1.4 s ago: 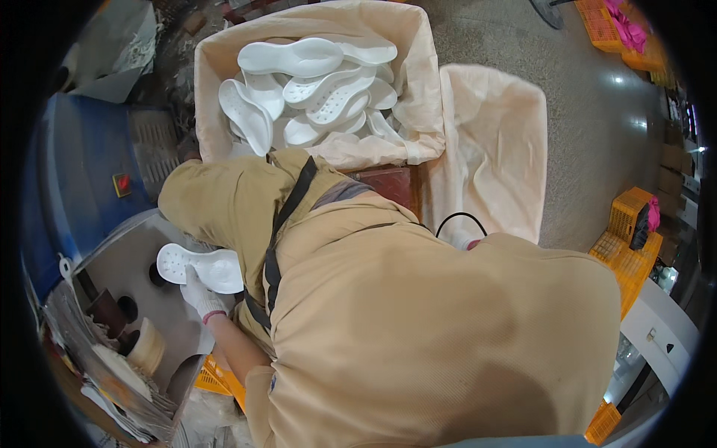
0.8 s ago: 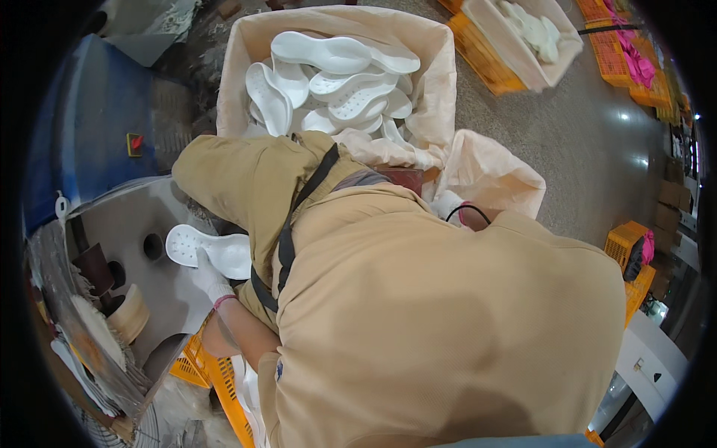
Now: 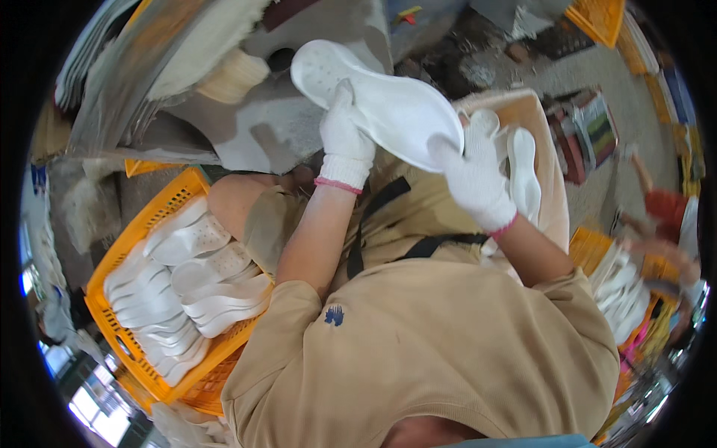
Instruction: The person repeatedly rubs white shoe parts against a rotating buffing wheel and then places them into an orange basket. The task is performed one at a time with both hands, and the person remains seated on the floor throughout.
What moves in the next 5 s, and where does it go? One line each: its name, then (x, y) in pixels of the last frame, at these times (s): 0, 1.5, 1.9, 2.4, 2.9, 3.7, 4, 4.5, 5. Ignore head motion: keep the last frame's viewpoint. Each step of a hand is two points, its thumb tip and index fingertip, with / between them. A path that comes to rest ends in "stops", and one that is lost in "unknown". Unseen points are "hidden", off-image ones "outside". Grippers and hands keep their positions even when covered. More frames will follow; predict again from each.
white shoe sole: (381, 109) (351, 32) (305, 83) (326, 92) (284, 96) (324, 49) (308, 36) (318, 36) (321, 36)
left hand: (346, 86)/(350, 76) (328, 28)/(333, 25) (293, 87)/(297, 88) (293, 76)/(332, 64) (264, 83)/(278, 73) (298, 58)/(320, 45) (290, 46)/(311, 33) (290, 48)/(311, 40) (298, 48)/(313, 41)
right hand: (432, 146)/(437, 127) (363, 51)/(384, 35) (320, 26)/(339, 31) (357, 131)/(334, 117) (263, 117)/(274, 106) (319, 67)/(329, 57) (302, 43)/(301, 32) (312, 43)/(321, 44) (314, 45)/(324, 49)

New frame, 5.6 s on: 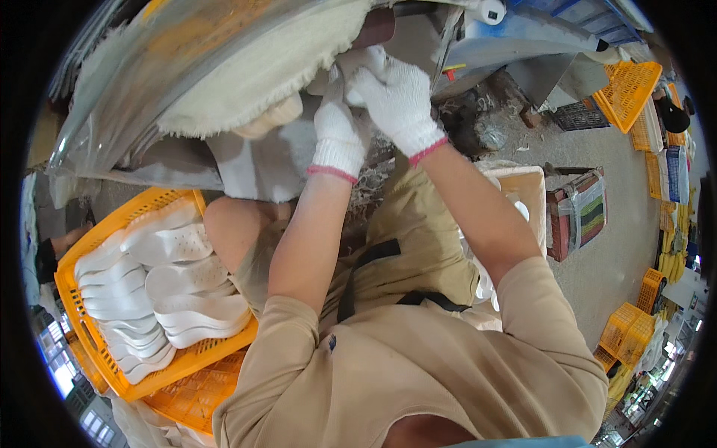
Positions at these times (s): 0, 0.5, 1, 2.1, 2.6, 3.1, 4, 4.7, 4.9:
white shoe sole: (361, 67) (362, 75) (324, 151) (335, 191) (321, 137) (323, 176) (299, 131) (322, 186) (329, 195)
left hand: (332, 75)/(348, 68) (335, 73)/(354, 68) (282, 119)/(308, 113) (310, 123)/(309, 117) (304, 113)/(324, 102) (284, 95)/(318, 88) (252, 118)/(284, 95) (300, 129)/(291, 117) (287, 118)/(299, 110)
right hand: (356, 77)/(367, 84) (359, 87)/(372, 92) (326, 202)/(331, 170) (279, 150)/(297, 138) (286, 155)/(308, 137) (272, 189)/(288, 171) (263, 159)/(299, 139) (283, 170)/(299, 145) (282, 154)/(295, 137)

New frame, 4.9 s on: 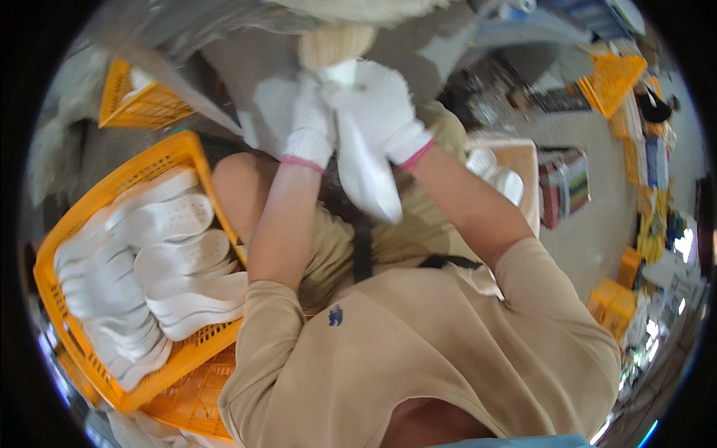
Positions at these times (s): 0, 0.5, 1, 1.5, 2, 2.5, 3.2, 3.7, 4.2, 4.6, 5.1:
white shoe sole: (361, 146) (381, 96) (426, 97) (419, 94) (419, 101) (421, 93) (420, 85) (422, 88) (422, 121) (426, 97) (419, 82)
left hand: (315, 70)/(323, 66) (348, 82)/(354, 72) (377, 35)/(393, 38) (374, 39)/(387, 39) (384, 48)/(392, 47) (395, 42)/(386, 43) (390, 50)/(390, 39) (402, 76)/(397, 55) (413, 125)/(408, 101) (398, 65)/(416, 64) (385, 40)/(411, 42)
right hand: (329, 94)/(336, 82) (370, 129)/(389, 93) (394, 30)/(403, 35) (404, 43)/(407, 37) (401, 50)/(407, 41) (413, 43)/(407, 43) (408, 48)/(411, 36) (419, 103)/(429, 76) (433, 133)/(438, 96) (433, 97)/(447, 95) (429, 65)/(436, 63)

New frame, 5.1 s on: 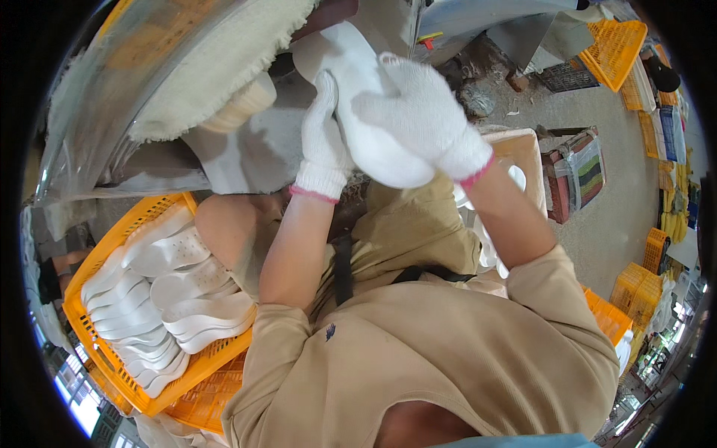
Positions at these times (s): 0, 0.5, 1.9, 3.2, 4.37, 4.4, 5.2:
white shoe sole: (361, 103) (354, 96) (358, 175) hidden hidden hidden hidden
white shoe sole: hidden hidden hidden hidden (409, 137) (411, 128) (307, 123)
left hand: (317, 65)/(354, 55) (319, 67)/(348, 56) (354, 206)/(357, 157) (88, 304)/(87, 316) (360, 90)/(367, 79) (360, 80)/(367, 68) (293, 134)/(282, 125)
right hand: (355, 88)/(375, 76) (350, 91)/(373, 86) (396, 237)/(395, 183) (375, 202)/(365, 173) (428, 208)/(439, 171) (427, 201)/(443, 163) (333, 50)/(348, 57)

